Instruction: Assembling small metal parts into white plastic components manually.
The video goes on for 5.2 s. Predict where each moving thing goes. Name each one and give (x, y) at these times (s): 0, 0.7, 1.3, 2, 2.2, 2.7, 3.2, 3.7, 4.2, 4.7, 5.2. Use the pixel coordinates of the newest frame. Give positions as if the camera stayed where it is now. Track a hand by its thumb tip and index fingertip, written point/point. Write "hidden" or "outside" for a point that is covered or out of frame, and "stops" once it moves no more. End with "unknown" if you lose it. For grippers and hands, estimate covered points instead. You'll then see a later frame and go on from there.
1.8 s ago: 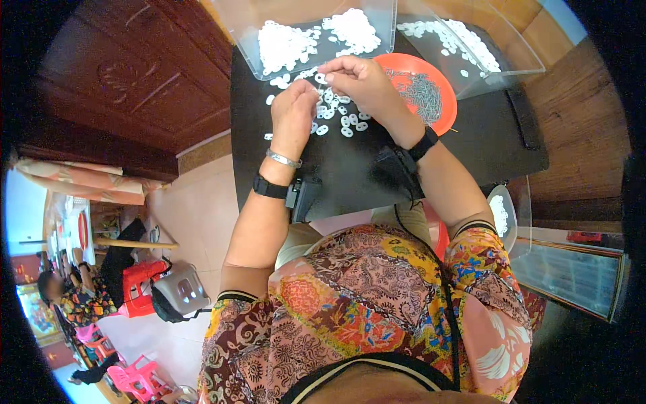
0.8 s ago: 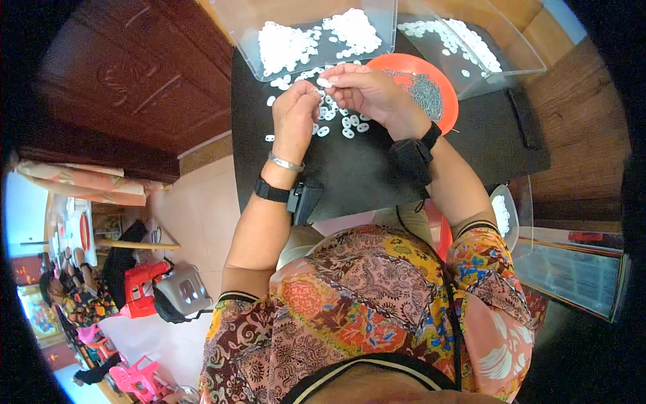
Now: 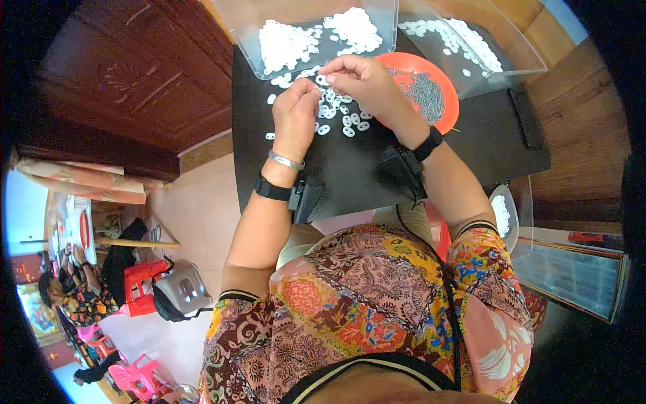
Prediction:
left hand: (314, 92)/(317, 103) (310, 88)/(314, 96) (307, 84)/(318, 91) (306, 85)/(316, 94) (303, 84)/(309, 95) (305, 84)/(310, 96) stops
right hand: (328, 78)/(320, 75) (320, 94)/(316, 76) (320, 97)/(315, 78) (316, 101)/(310, 80) (313, 104)/(307, 83) (315, 98)/(311, 83) (314, 102)/(305, 84) (316, 101)/(308, 84) (317, 99)/(311, 84) stops

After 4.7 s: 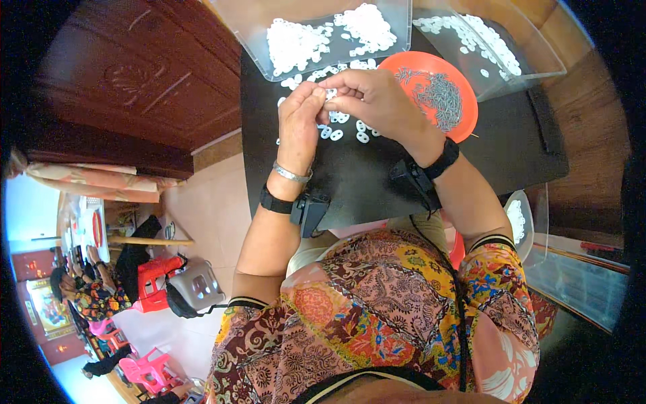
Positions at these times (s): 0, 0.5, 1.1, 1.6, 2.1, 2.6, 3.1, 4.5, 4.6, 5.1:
white oval plastic piece: hidden hidden hidden hidden hidden hidden hidden (333, 124) (341, 134) (336, 174)
left hand: (320, 89)/(331, 101) (320, 90)/(334, 99) (314, 87)/(325, 100) (314, 91)/(329, 99) (304, 86)/(316, 103) (309, 87)/(321, 94) (314, 89)/(322, 99) (273, 75)/(284, 80) (279, 75)/(287, 81) (283, 77)/(291, 83)
right hand: (330, 104)/(322, 87) (330, 104)/(325, 92) (327, 101)/(321, 88) (329, 101)/(323, 93) (329, 99)/(325, 95) (332, 99)/(325, 80) (331, 101)/(325, 84) (353, 104)/(354, 103) (353, 103)/(354, 102) (351, 95)/(349, 95)

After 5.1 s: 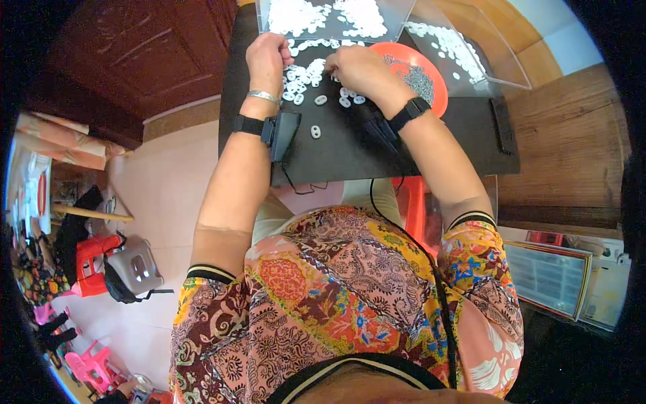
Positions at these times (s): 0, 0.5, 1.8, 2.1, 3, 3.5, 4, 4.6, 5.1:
white oval plastic piece: hidden hidden (317, 50) (320, 53) (293, 49) (312, 51) (328, 58) stops
left hand: (280, 38)/(286, 44) (280, 38)/(287, 45) (313, 49)/(315, 60) unknown
right hand: (336, 68)/(333, 69) (319, 80)/(325, 79) (324, 48)/(324, 52) (323, 52)/(327, 53) (326, 70)/(326, 70) (343, 60)/(348, 61) (350, 51)/(346, 52) (340, 53)/(338, 59) (338, 53)/(336, 58)

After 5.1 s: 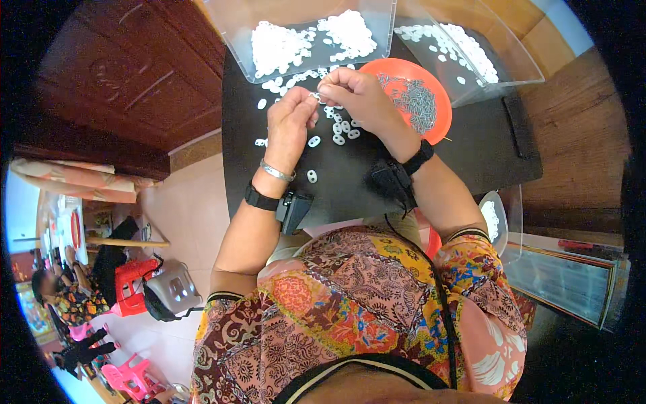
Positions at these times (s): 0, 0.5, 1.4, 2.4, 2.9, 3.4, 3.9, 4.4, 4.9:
white oval plastic piece: (316, 96) (316, 96) (314, 96) (279, 83) (298, 90) (301, 93) (309, 95) stops
white oval plastic piece: hidden hidden hidden (314, 113) (313, 101) (312, 93) (320, 86) (318, 86) (322, 82)
left hand: (312, 97)/(317, 107) (313, 97)/(316, 109) (313, 98)/(317, 110) (275, 85)/(283, 90) (294, 89)/(299, 95) (293, 91)/(301, 94) (301, 94)/(307, 101) (306, 98)/(311, 105) (305, 98)/(310, 105)
right hand: (321, 89)/(322, 93) (323, 90)/(323, 94) (321, 95)/(323, 100) (315, 117)/(314, 109) (320, 104)/(317, 93) (318, 98)/(313, 87) (330, 84)/(317, 81) (326, 85)/(317, 80) (331, 82)/(321, 78)

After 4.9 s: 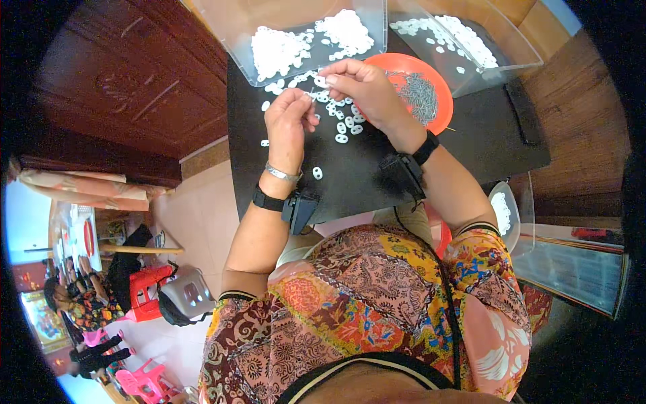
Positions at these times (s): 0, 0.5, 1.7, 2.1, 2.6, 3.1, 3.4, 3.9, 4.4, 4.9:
white oval plastic piece: (321, 81) (318, 84) (315, 89) (314, 89) (315, 90) (317, 87) (316, 87) (310, 92) (315, 91) (314, 96)
right hand: (330, 80)/(320, 77) (325, 82)/(317, 78) (321, 90)/(314, 86) (323, 86)/(315, 83) (323, 88)/(316, 81) (325, 86)/(319, 81) (324, 87)/(318, 82) (320, 94)/(315, 87) (318, 106)/(315, 86) (316, 112)/(309, 91)

